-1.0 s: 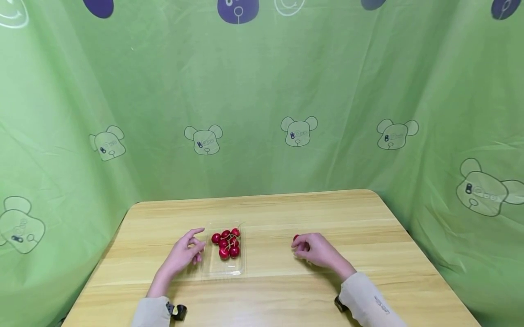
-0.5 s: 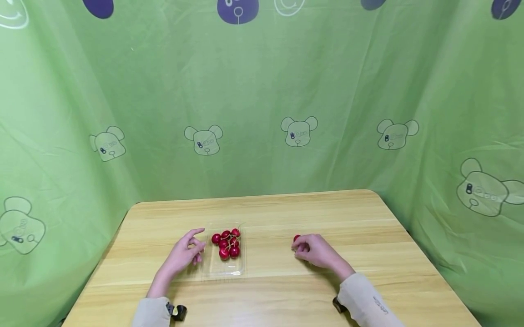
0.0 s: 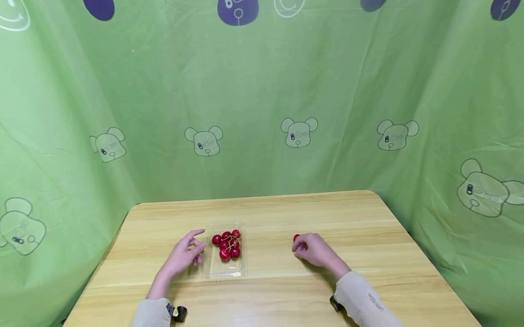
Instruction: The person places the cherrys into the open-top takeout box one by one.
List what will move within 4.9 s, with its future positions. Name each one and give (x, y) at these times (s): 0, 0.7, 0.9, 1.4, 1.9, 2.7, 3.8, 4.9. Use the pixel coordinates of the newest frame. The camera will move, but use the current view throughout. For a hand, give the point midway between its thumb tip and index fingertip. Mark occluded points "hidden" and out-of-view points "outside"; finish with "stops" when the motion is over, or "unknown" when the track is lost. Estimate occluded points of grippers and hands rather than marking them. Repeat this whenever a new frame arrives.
red cherry: (297, 239) (291, 238) (290, 239) (288, 235) (286, 232) (276, 228) (250, 226) (225, 235)
right hand: (307, 250) (306, 246) (305, 245) (304, 242) (303, 239) (293, 236) (268, 234) (243, 241)

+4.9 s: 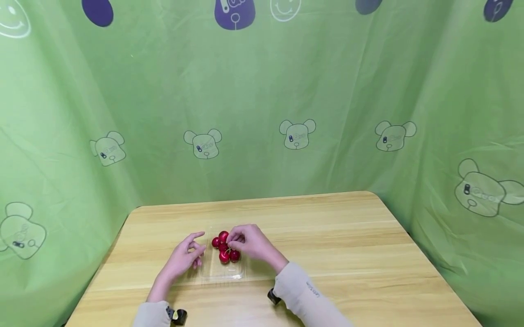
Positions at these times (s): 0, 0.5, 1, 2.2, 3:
red cherry: (224, 237) (218, 241) (216, 244) (220, 256) (217, 257)
right hand: (242, 242) (235, 245) stops

